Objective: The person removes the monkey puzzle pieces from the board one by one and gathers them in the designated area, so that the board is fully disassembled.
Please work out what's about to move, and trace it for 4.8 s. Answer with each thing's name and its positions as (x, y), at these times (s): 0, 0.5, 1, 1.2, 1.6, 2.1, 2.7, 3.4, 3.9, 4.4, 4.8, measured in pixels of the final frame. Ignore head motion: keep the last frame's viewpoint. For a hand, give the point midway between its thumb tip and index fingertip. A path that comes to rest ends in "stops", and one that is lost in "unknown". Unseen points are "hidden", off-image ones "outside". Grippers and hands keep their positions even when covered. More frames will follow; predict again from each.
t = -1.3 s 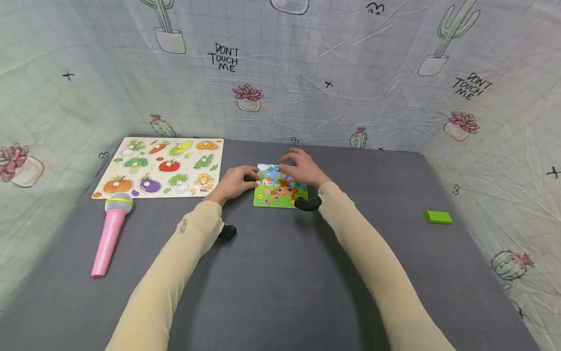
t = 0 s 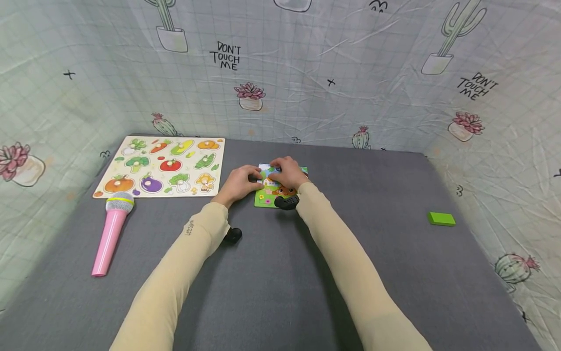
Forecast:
sky and leaves corner puzzle piece: (267, 173) (268, 169) (279, 163) (299, 157) (319, 162) stops
right hand: (267, 170) (265, 168) (278, 162) (298, 157) (320, 159) (320, 162) (320, 164) (316, 161) (282, 168) (273, 173) (273, 173)

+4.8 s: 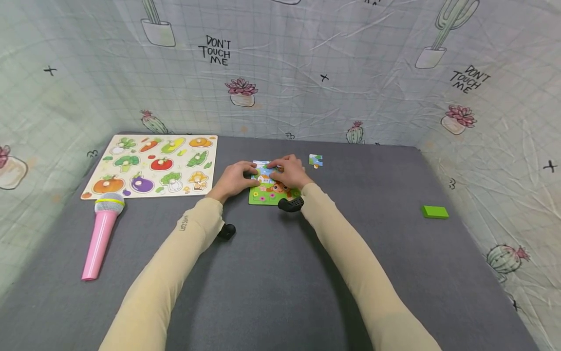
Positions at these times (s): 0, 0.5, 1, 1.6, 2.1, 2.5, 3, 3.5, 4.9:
monkey tail and branch puzzle piece: (274, 171) (275, 170) (274, 170) (281, 167) (316, 155) (335, 160) stops
right hand: (267, 171) (268, 170) (269, 171) (277, 165) (317, 153) (335, 159) (333, 160) (332, 164) (291, 168)

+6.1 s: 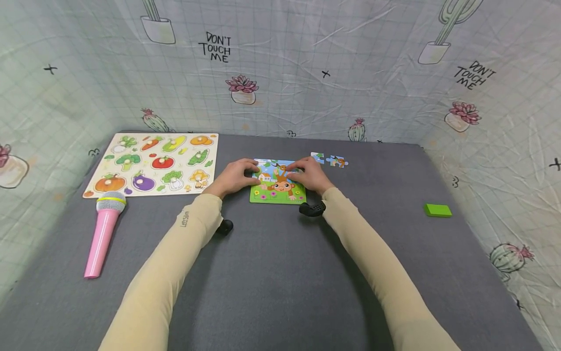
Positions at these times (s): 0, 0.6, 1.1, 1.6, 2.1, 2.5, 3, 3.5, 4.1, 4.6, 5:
sky and branch corner puzzle piece: (292, 171) (292, 171) (292, 170) (293, 170) (296, 166) (317, 156) (361, 154) (360, 162) (357, 161) stops
right hand: (285, 174) (285, 174) (284, 174) (285, 174) (289, 166) (312, 155) (356, 152) (358, 160) stops

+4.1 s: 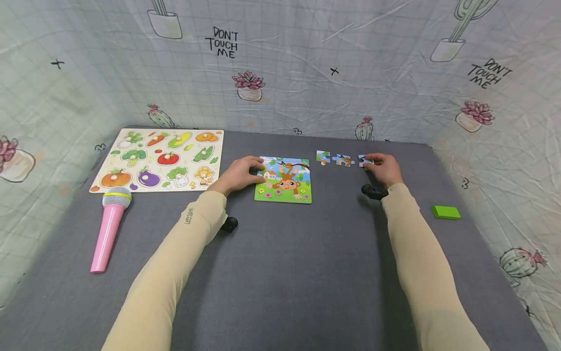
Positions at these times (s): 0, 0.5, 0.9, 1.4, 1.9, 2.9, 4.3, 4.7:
right hand: (364, 161) (363, 163) (363, 160) (303, 156) (270, 171) (266, 176) stops

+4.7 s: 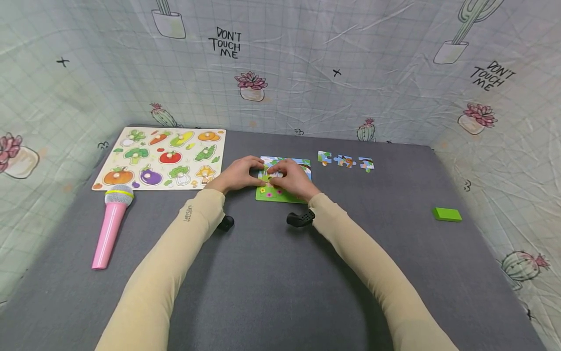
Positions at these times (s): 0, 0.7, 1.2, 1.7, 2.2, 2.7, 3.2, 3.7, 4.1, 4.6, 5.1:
house and grass puzzle piece: (271, 176) (279, 176) (288, 172) (323, 170) stops
right hand: (267, 176) (276, 175) (287, 171) (320, 169) (325, 168) (324, 167) (324, 171) (323, 172) (323, 172) (316, 167) (288, 171)

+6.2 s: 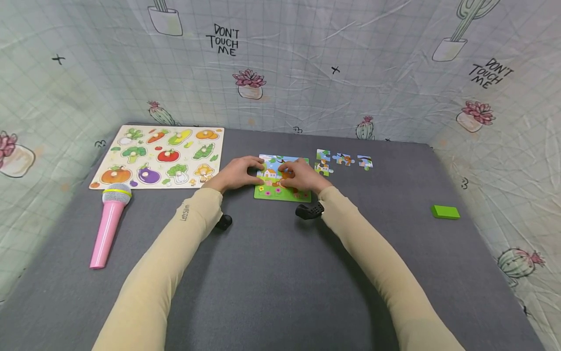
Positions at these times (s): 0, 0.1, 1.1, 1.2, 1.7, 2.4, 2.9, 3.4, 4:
monkey face puzzle piece: (282, 177) (282, 177) (283, 176) (283, 176) (284, 177) (285, 177) (287, 175) (289, 172) (323, 167)
right hand: (278, 176) (278, 176) (278, 177) (278, 177) (278, 178) (279, 179) (280, 177) (287, 171) (318, 165)

